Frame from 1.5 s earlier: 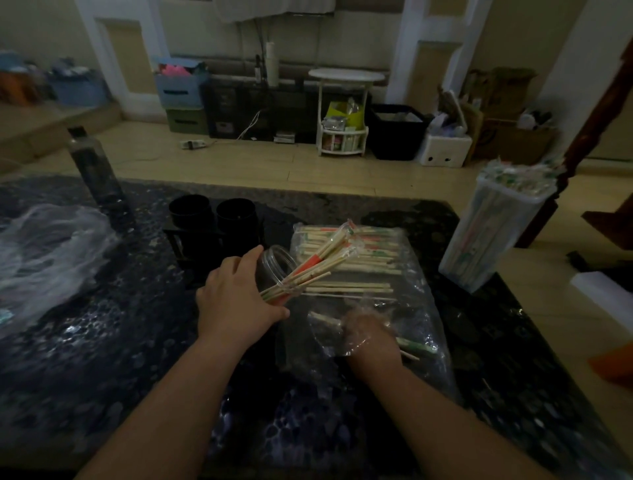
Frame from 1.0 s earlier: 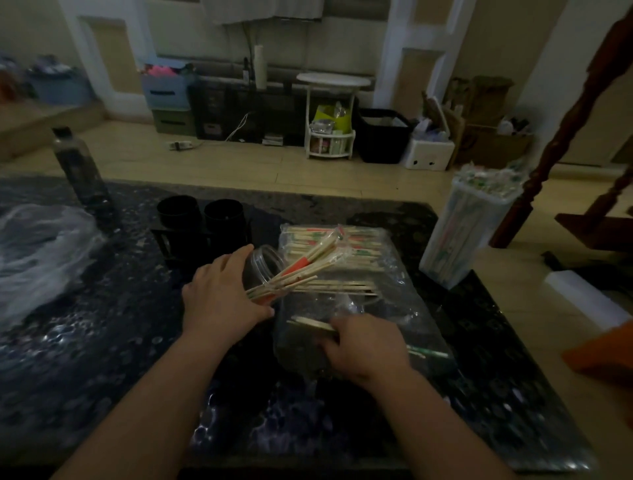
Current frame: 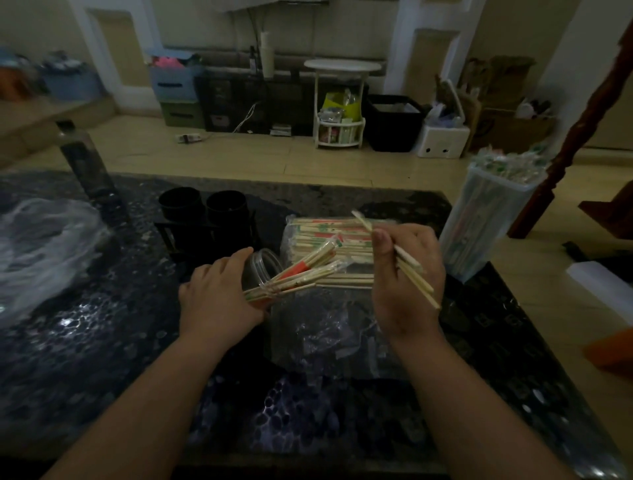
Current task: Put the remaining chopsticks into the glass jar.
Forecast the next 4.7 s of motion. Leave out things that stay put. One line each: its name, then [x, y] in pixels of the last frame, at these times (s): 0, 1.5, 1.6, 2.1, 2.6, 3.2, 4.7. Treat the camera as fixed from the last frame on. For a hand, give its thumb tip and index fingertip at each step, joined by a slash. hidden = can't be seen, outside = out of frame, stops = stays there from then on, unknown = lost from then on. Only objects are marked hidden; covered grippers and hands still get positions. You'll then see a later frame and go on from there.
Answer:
small bunch of green-printed chopsticks: [398, 253] [315, 274] [314, 275] [304, 279] [301, 275] [305, 274] [304, 269]
single bare chopstick: [411, 279] [332, 329] [332, 329] [332, 329] [317, 394] [342, 344] [352, 331]
left hand: [272, 306]/[246, 243] [285, 303]/[260, 240] [284, 303]/[259, 240] [280, 309]/[254, 241] [278, 308]/[250, 239] [282, 308]/[252, 239] [282, 304]/[252, 237]
right hand: [384, 229]/[373, 230] [365, 246]/[371, 250] [367, 252]/[367, 261] [339, 377]/[345, 354] [332, 382]/[335, 372] [349, 344]/[349, 348] [355, 333]/[351, 329]

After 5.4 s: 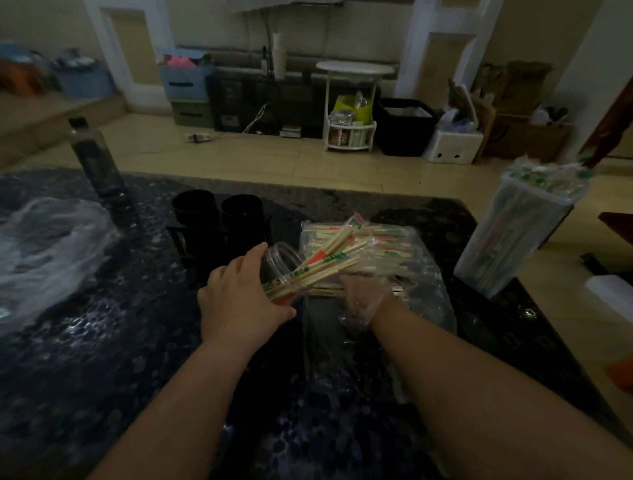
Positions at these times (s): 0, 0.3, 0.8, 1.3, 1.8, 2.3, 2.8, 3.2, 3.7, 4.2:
clear glass jar: [274, 274] [274, 274] [280, 279] [282, 284] [278, 290] [281, 295] [285, 296] stops
small bunch of green-printed chopsticks: [316, 267] [316, 266] [325, 272] [328, 279] [323, 288] hidden hidden hidden hidden hidden
bunch of bare wooden chopsticks: [356, 291] [350, 305] [360, 318] [371, 336] [379, 349] [400, 327] [466, 292] [428, 282] [365, 296] [329, 298]
left hand: [298, 306]/[261, 239] [298, 306]/[261, 238] [304, 313]/[269, 243] [306, 318]/[272, 244] [299, 322]/[269, 250] [304, 317]/[272, 255] [308, 316]/[277, 255] [302, 320]/[281, 252] [298, 326]/[283, 254] [301, 326]/[281, 254]
right hand: [342, 290]/[343, 282] [347, 306]/[349, 295] [348, 312]/[353, 319] [365, 341]/[370, 317] [358, 353]/[379, 361] [371, 289]/[388, 300] [417, 245]/[403, 263] [390, 254]/[395, 272] [378, 264]/[393, 262] [392, 267]/[399, 271]

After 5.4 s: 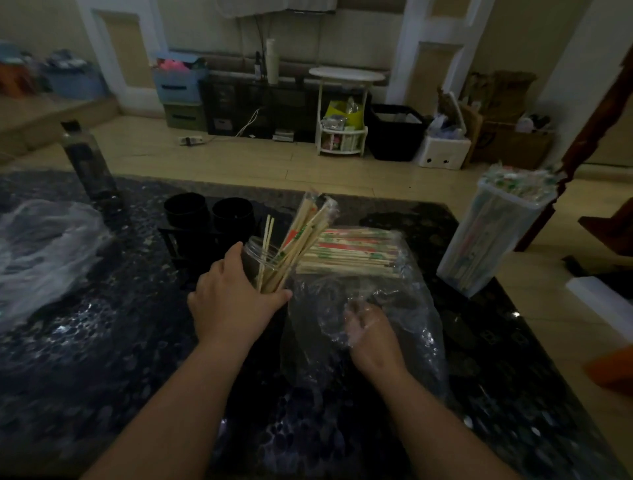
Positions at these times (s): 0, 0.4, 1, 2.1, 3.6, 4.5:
clear glass jar: [259, 270] [250, 258] [252, 256] [263, 273] [259, 286] [262, 290]
bunch of bare wooden chopsticks: [287, 259] [277, 246] [279, 245] [294, 262] [299, 280] hidden
bunch of plastic-wrapped chopsticks: [348, 267] [348, 267] [343, 269] [354, 339] [390, 343] [407, 265]
left hand: [292, 289]/[235, 241] [285, 273]/[227, 231] [284, 272]/[229, 229] [298, 296]/[244, 235] [288, 313]/[245, 248] [284, 318]/[253, 256]
right hand: [341, 312]/[343, 311] [328, 286]/[339, 278] [318, 289]/[332, 277] [345, 350]/[332, 334] [337, 344]/[349, 333] [397, 239]/[380, 245]

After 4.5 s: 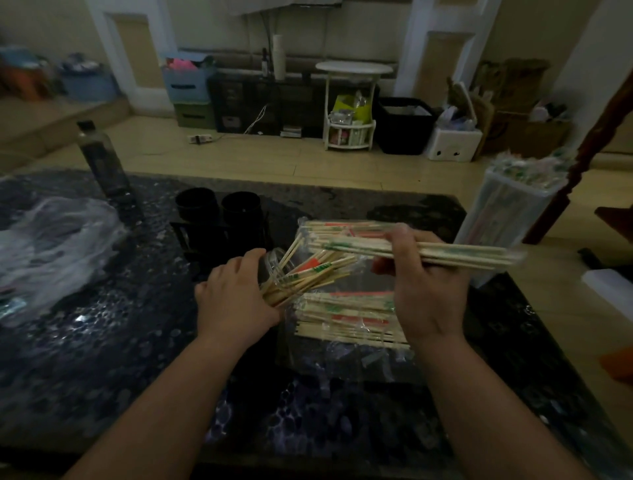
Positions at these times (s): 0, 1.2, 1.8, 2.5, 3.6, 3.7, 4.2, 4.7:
bunch of plastic-wrapped chopsticks: [410, 251] [326, 278] [320, 271] stops
left hand: [292, 306]/[260, 246] [293, 308]/[273, 244] [296, 305]/[263, 243] stops
right hand: [400, 225]/[384, 232] [368, 254]/[372, 248] [369, 349]/[373, 342] [345, 337]/[341, 314] [343, 337]/[340, 329] [338, 341]/[336, 328] [347, 349]/[334, 326] [356, 345]/[346, 322]

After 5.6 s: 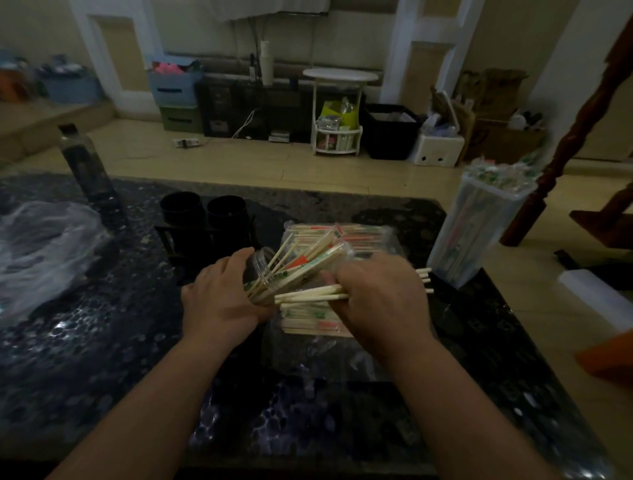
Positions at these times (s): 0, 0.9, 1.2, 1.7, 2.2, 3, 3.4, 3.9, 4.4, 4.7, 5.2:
handful of pale wooden chopsticks: [354, 289] [378, 253] [328, 272] [308, 280] [299, 276] stops
small bunch of chopsticks with red wrapper: hidden [332, 327] [332, 327] [332, 327] [332, 327] [332, 327] [332, 327] [338, 328] [340, 337] [346, 342] [356, 344]
left hand: [280, 304]/[250, 245] [286, 312]/[262, 250] [280, 312]/[265, 251] [278, 313]/[263, 248] [278, 307]/[255, 245] [278, 306]/[248, 244] [278, 307]/[248, 244] stops
right hand: [325, 270]/[342, 288] [355, 230]/[347, 254] [339, 251]/[348, 251] [362, 247]/[357, 240] [369, 255]/[358, 249] [325, 344]/[344, 375] [330, 331]/[324, 323] [324, 336]/[319, 319] [323, 340]/[322, 328] [329, 343]/[327, 329] [343, 345]/[339, 338]

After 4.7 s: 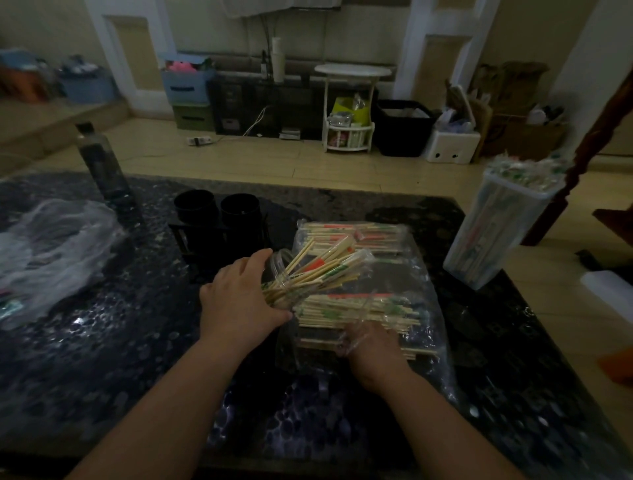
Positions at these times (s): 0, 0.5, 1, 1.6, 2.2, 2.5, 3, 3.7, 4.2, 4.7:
small bunch of chopsticks with red wrapper: [366, 347] [377, 351] [432, 330] [432, 293] [427, 264] [368, 273] [338, 280] [317, 274] [312, 273] [310, 271]
right hand: [344, 345]/[341, 330] [358, 347]/[354, 339] [355, 322]/[364, 318] [398, 248]/[390, 249] [400, 228]/[377, 248] [375, 240]/[388, 240] [397, 239]/[390, 235] [379, 289]/[376, 293] [348, 368]/[363, 352] [345, 332]/[340, 319]

